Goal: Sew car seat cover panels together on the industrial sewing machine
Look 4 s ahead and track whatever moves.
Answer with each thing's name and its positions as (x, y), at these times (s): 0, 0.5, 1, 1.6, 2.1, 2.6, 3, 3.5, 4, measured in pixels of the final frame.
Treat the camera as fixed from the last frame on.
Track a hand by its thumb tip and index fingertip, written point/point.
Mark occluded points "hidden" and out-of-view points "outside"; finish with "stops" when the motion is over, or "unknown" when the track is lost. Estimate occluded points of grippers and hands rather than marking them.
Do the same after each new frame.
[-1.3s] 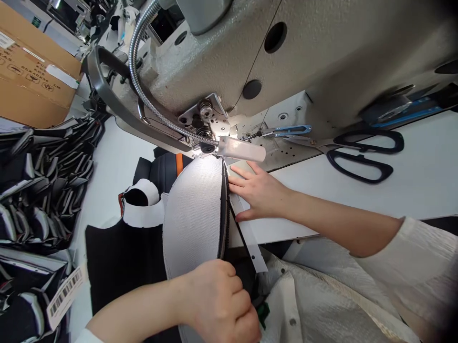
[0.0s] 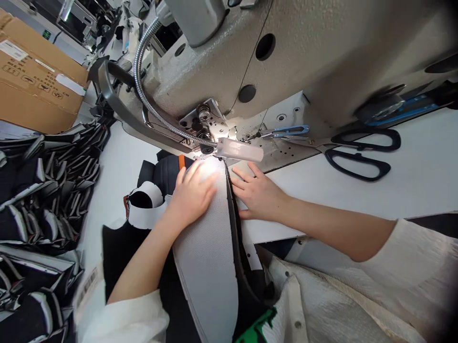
left hand: (217, 190)/(224, 178) (219, 180)/(216, 162) (221, 180)/(217, 164) stops
right hand: (235, 209)/(229, 187) (238, 222)/(233, 202) (238, 230)/(233, 202) (237, 215)/(235, 213) (238, 225)/(244, 231) (237, 216)/(241, 218) (239, 215)/(240, 215) (238, 222)/(242, 217) (237, 225)/(233, 204)

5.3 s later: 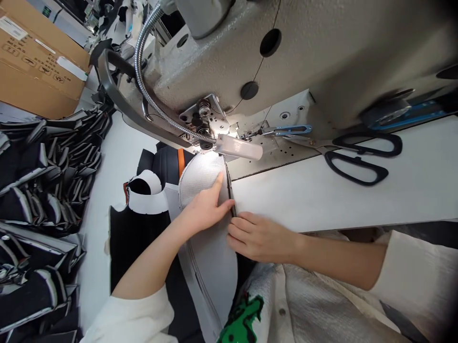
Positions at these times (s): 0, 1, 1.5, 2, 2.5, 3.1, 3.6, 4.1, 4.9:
black and gray car seat cover with orange stripe: (182, 233) (181, 243) (183, 224) (180, 223) (181, 225) (181, 217) stops
left hand: (229, 202)/(221, 174) (219, 203)/(221, 174) (217, 182)/(221, 157) (207, 195)/(216, 169) (216, 193)/(217, 169) (216, 193)/(221, 166) (212, 190)/(220, 165) (216, 186)/(221, 164) (209, 203)/(217, 177)
right hand: (235, 238)/(233, 236) (232, 247)/(222, 238) (228, 221)/(219, 213) (224, 215)/(230, 219) (223, 218)/(227, 222) (235, 214)/(238, 218) (214, 217)/(212, 211) (223, 210)/(219, 206) (222, 220)/(222, 219)

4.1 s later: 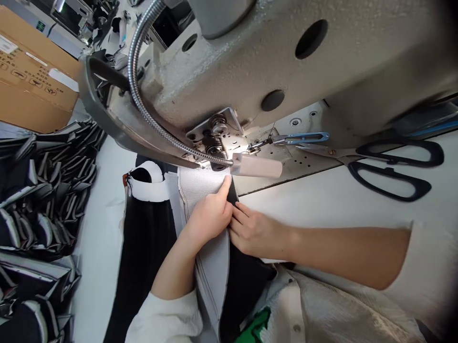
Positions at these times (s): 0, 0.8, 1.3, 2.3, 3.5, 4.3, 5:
left hand: (224, 203)/(227, 176) (216, 223)/(223, 192) (228, 221)/(231, 190) (223, 219)/(227, 189) (229, 217)/(231, 189) (219, 221)/(226, 191) (219, 214)/(225, 190)
right hand: (233, 231)/(228, 225) (234, 246)/(233, 243) (250, 219)/(257, 221) (246, 223)/(247, 211) (245, 230)/(241, 226) (251, 221)/(235, 216) (246, 215)/(251, 222)

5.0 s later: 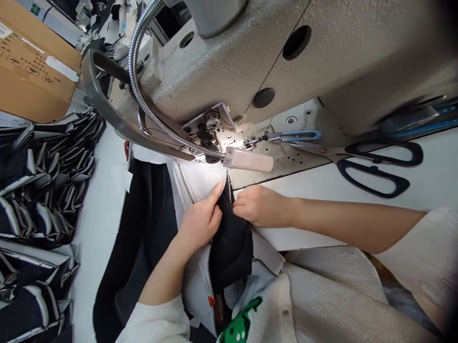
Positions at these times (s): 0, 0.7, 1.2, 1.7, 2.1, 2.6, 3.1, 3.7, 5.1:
black and gray car seat cover with orange stripe: (182, 227) (179, 225) (181, 220) (180, 213) (182, 211) (180, 211) (178, 207) (169, 206) (167, 201)
left hand: (215, 207)/(221, 184) (214, 208)/(221, 184) (216, 205)/(224, 178) (216, 182)/(225, 166) (207, 199)/(219, 172) (218, 185)/(230, 170) (216, 183)/(226, 168) (184, 199)/(195, 177) (220, 177)/(225, 176)
right hand: (240, 209)/(244, 215) (240, 209)/(233, 207) (255, 203)/(231, 205) (244, 194)/(229, 193) (238, 209)/(229, 209) (232, 197)/(225, 197) (256, 208)/(252, 206) (235, 211)/(224, 205) (225, 196)/(218, 183)

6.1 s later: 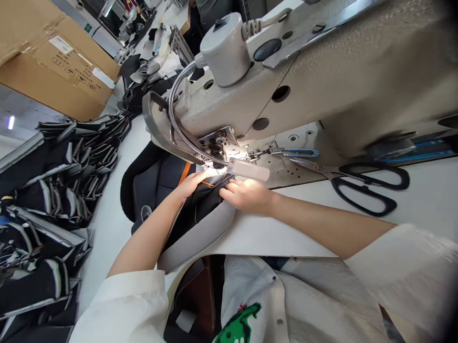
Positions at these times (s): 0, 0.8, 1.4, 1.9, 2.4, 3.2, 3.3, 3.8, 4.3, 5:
left hand: (211, 169)/(218, 176) (216, 180)/(220, 178) (219, 173)/(223, 170) (227, 187)/(233, 179) (227, 181)/(234, 185) (217, 183)/(222, 185) (217, 182)/(222, 185) (221, 192)/(228, 178) (227, 184)/(233, 187) (227, 191)/(234, 185)
right hand: (232, 191)/(233, 196) (241, 199)/(227, 185) (235, 184)/(225, 175) (228, 222)/(225, 188) (230, 214)/(232, 188) (234, 204)/(234, 208) (231, 202)/(233, 208) (227, 208)/(223, 207) (228, 204)/(220, 199) (226, 206)/(224, 206)

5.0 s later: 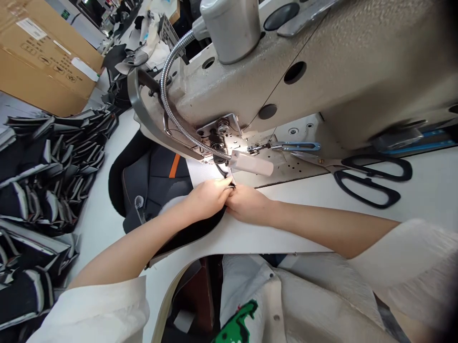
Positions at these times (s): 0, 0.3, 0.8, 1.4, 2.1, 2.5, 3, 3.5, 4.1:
left hand: (226, 187)/(233, 182) (214, 194)/(225, 177) (219, 186)/(229, 179) (222, 181)/(222, 174) (221, 184)/(223, 176) (220, 183)/(224, 176) (219, 183)/(225, 175) (222, 177)/(227, 180) (216, 191)/(221, 177)
right hand: (225, 204)/(223, 203) (222, 208)/(219, 204) (222, 219)/(215, 209) (222, 203)/(218, 198) (223, 205)/(219, 201) (223, 203)/(217, 198) (222, 204)/(215, 197) (223, 201)/(217, 192) (222, 216)/(221, 217)

